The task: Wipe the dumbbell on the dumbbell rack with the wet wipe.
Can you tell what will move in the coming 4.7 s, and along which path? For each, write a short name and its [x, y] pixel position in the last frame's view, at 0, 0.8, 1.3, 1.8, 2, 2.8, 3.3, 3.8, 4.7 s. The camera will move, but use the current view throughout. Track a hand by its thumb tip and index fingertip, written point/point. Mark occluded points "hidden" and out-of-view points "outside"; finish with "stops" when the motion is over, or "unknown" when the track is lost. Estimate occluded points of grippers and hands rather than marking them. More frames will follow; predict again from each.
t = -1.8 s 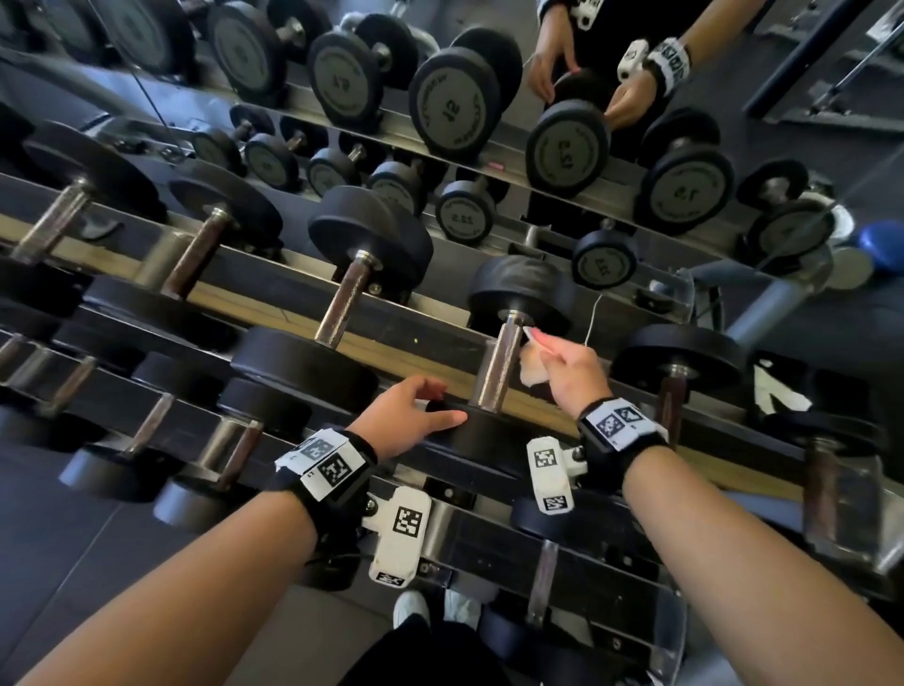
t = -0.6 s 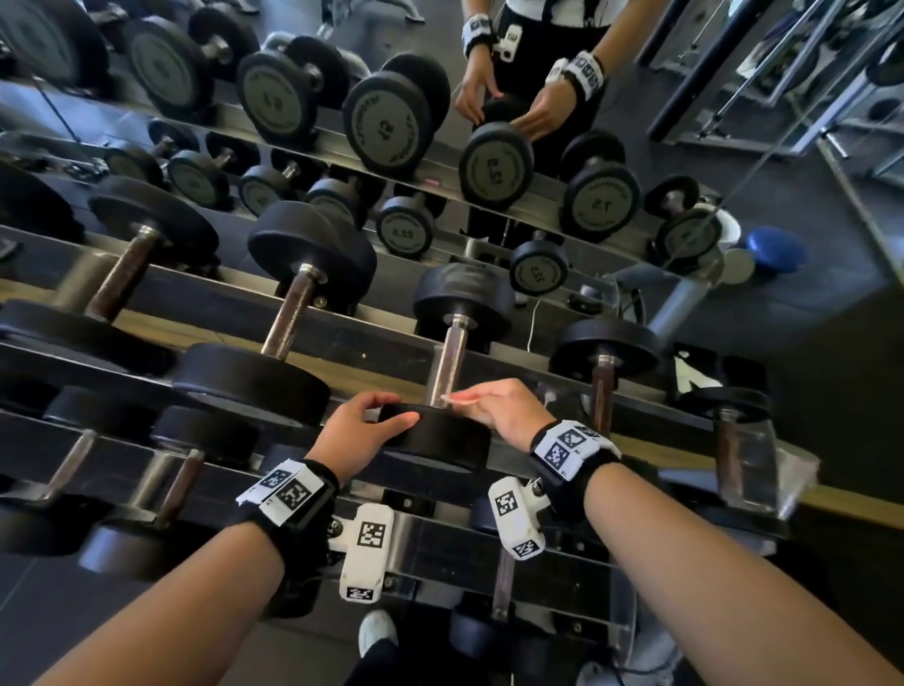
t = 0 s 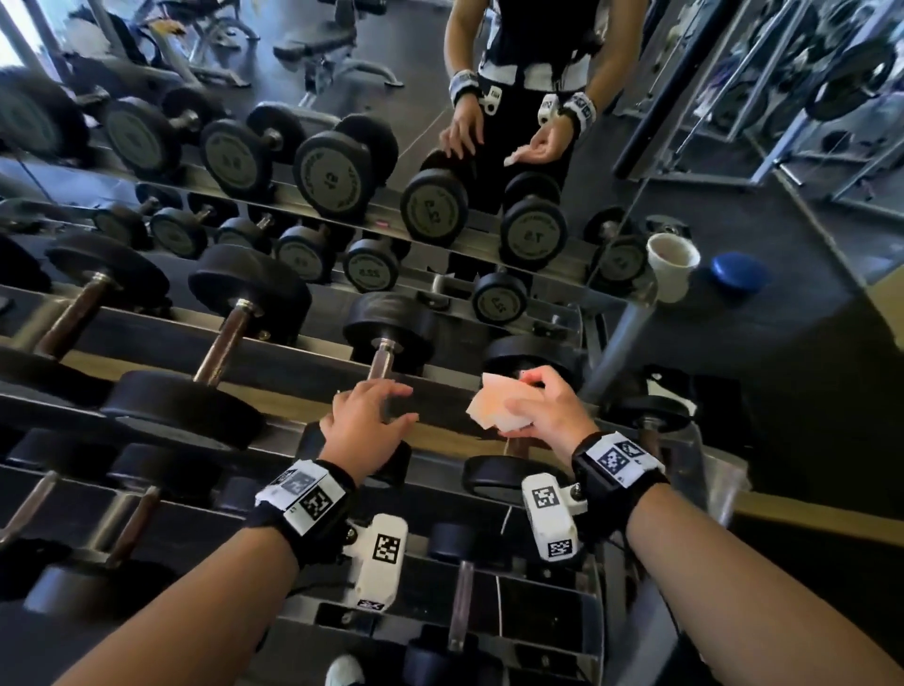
white wet wipe: [499, 403] [561, 421] [551, 395] [535, 374] [528, 387] [531, 426] [522, 413] [521, 402] [523, 420]
left hand: [416, 414]/[412, 391] [521, 466]/[503, 448] [520, 465]/[500, 450] [518, 464]/[501, 451] [519, 463]/[502, 451] [517, 461]/[502, 449] [520, 466]/[498, 446] [516, 467]/[488, 440] [515, 468]/[492, 441]
right hand: [507, 406]/[515, 387] [565, 416]/[563, 402] [555, 394]/[555, 404] [548, 381]/[534, 368] [546, 388]/[530, 384] [548, 420]/[515, 420] [543, 412]/[501, 402] [541, 417]/[500, 402] [523, 432]/[504, 438]

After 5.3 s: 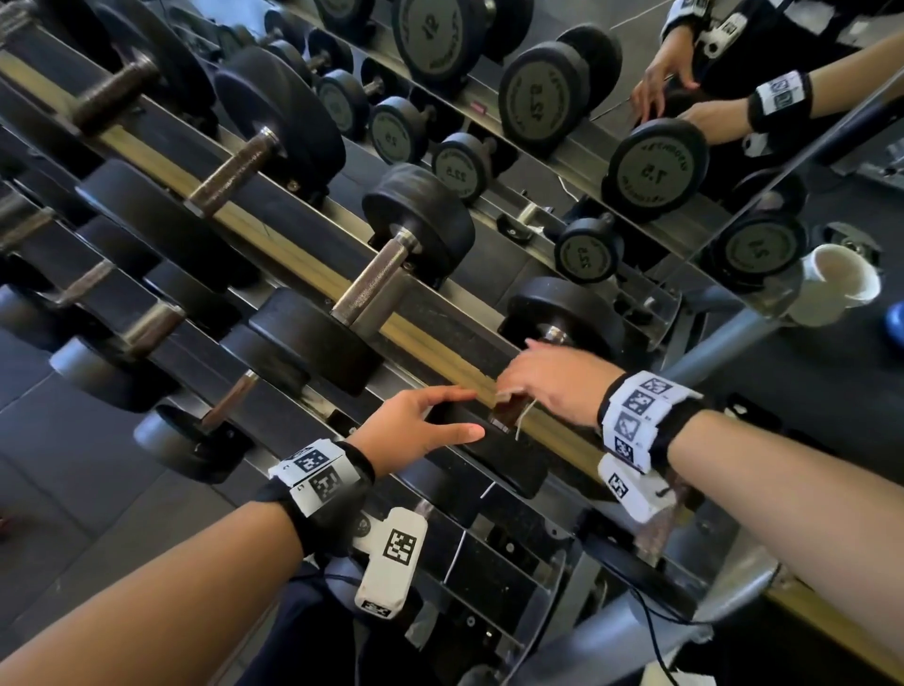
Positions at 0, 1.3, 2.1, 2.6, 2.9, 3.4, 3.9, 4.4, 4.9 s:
white wet wipe: [520, 397] [505, 404] [566, 365] [533, 410] [552, 380] [549, 384] [567, 388] [543, 391] [540, 413]
right hand: [531, 384]/[492, 382] [531, 434]/[495, 413] [564, 372]/[558, 354] [537, 423]/[521, 411] [546, 397]/[534, 377] [552, 393]/[529, 372] [567, 406]/[550, 384] [542, 414]/[517, 389] [545, 410]/[527, 385]

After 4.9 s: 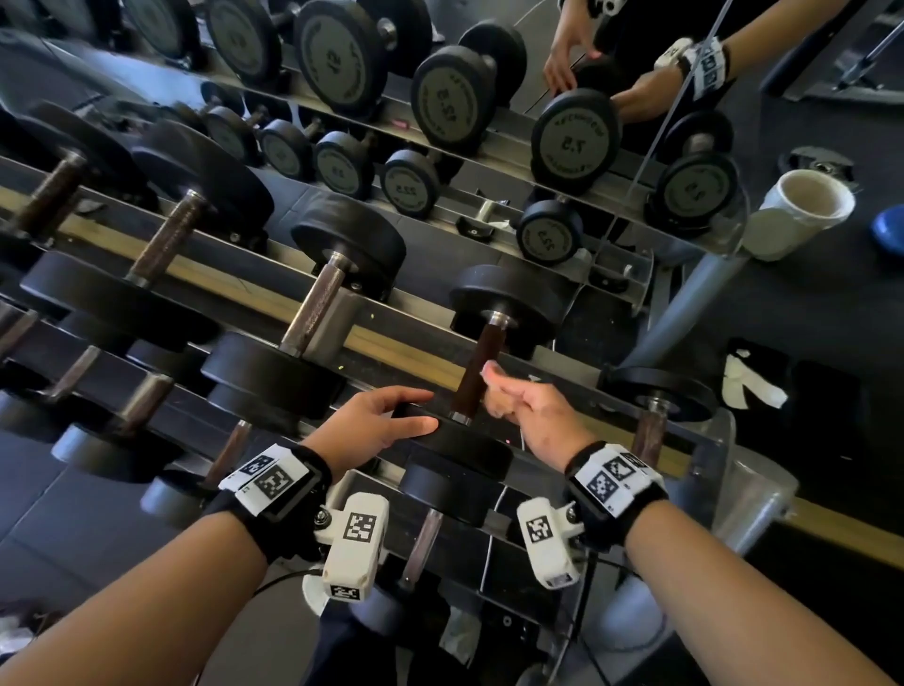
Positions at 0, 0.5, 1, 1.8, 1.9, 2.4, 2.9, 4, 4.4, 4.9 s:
white wet wipe: [494, 396] [503, 379] [508, 370] [490, 413] [505, 382] [503, 361] [472, 339] [456, 371] [463, 348] [483, 336]
left hand: [438, 427]/[437, 396] [435, 426]/[434, 395] [436, 423]/[436, 392] [435, 424]/[435, 394] [434, 423]/[435, 394] [434, 423]/[434, 397] [434, 424]/[431, 397] [432, 424]/[408, 396] [433, 422]/[408, 396] [440, 373]/[438, 325]
right hand: [499, 392]/[477, 373] [491, 365]/[498, 355] [512, 367]/[514, 360] [492, 410]/[498, 414] [514, 379]/[516, 378] [518, 379]/[522, 380] [498, 349]/[495, 361] [488, 380]/[471, 380] [496, 360]/[485, 359] [507, 331]/[516, 324]

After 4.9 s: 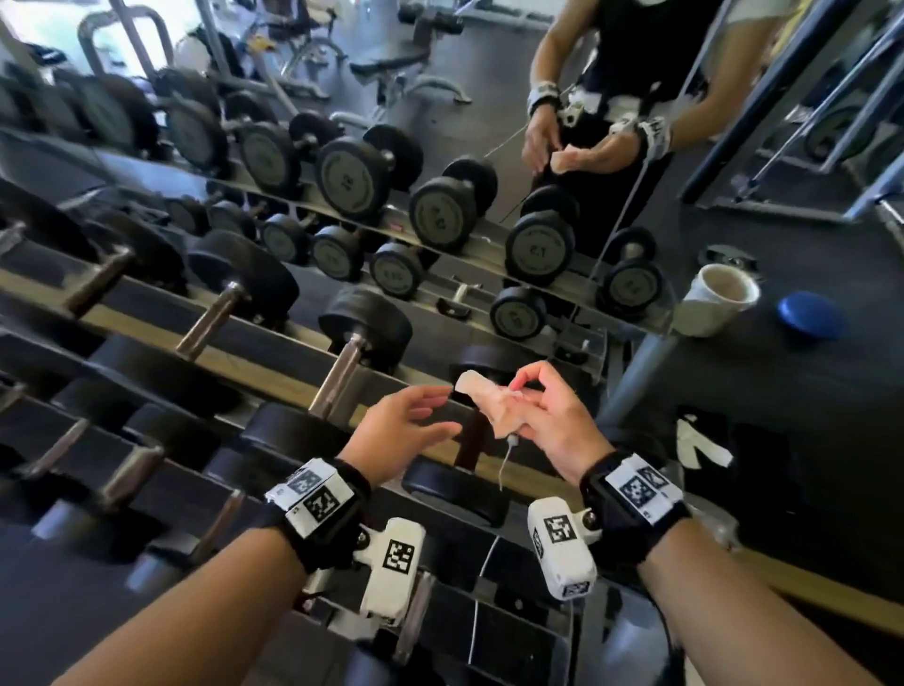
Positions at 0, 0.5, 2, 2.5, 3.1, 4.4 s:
white wet wipe: [490, 400] [471, 414] [485, 465] [555, 498] [667, 495] [609, 462]
left hand: [458, 430]/[453, 393] [444, 377]/[445, 385] [469, 458]/[481, 464] [570, 484]/[562, 486] [597, 529]/[586, 503] [602, 561]/[579, 534]
right hand: [507, 397]/[515, 392] [498, 421]/[498, 401] [506, 438]/[506, 415] [564, 516]/[577, 460] [670, 498]/[677, 494] [630, 470]/[602, 459]

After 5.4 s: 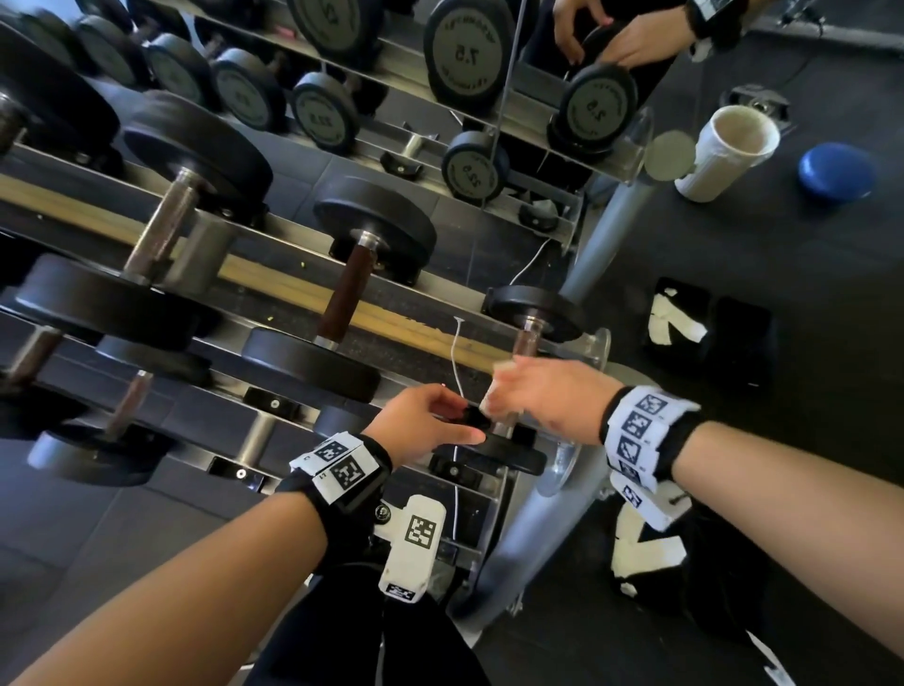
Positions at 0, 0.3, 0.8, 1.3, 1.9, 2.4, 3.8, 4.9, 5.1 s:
white wet wipe: [497, 388] [500, 383] [513, 390] [559, 371] [558, 385] [556, 394] [534, 377] [555, 386] [538, 387]
left hand: [483, 441]/[469, 413] [481, 440]/[463, 403] [481, 437]/[460, 392] [480, 438]/[464, 402] [477, 438]/[468, 406] [477, 438]/[469, 406] [480, 436]/[470, 408] [478, 435]/[484, 420] [478, 434]/[482, 418]
right hand: [529, 412]/[483, 407] [520, 426]/[479, 416] [543, 428]/[500, 396] [571, 355]/[555, 334] [566, 373]/[551, 357] [574, 377]/[553, 372] [539, 385]/[528, 355] [555, 374]/[542, 355] [542, 373]/[530, 352]

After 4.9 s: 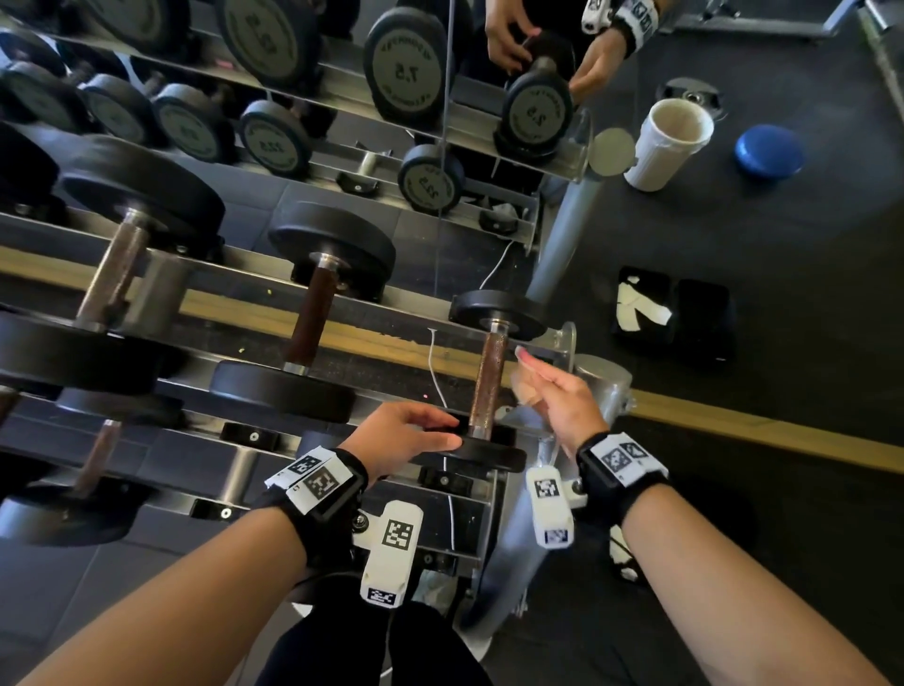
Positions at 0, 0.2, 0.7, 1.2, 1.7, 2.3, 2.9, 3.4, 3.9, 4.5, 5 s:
white wet wipe: [527, 383] [512, 386] [502, 414] [503, 417] [508, 390] [516, 376] [501, 352] [472, 363] [470, 373] [477, 359] [463, 363]
left hand: [458, 441]/[462, 426] [457, 440]/[460, 424] [456, 440]/[457, 424] [456, 441]/[457, 423] [457, 441]/[455, 426] [459, 444]/[448, 422] [452, 441]/[432, 420] [456, 443]/[434, 419] [453, 443]/[421, 406] [453, 442]/[412, 399] [453, 440]/[410, 399]
right hand: [526, 372]/[511, 355] [514, 373]/[500, 353] [508, 396]/[490, 381] [506, 402]/[492, 385] [514, 378]/[497, 361] [515, 361]/[493, 360] [518, 339]/[497, 334] [493, 370]/[459, 365] [481, 375]/[461, 371] [495, 382]/[465, 380] [490, 362]/[458, 360]

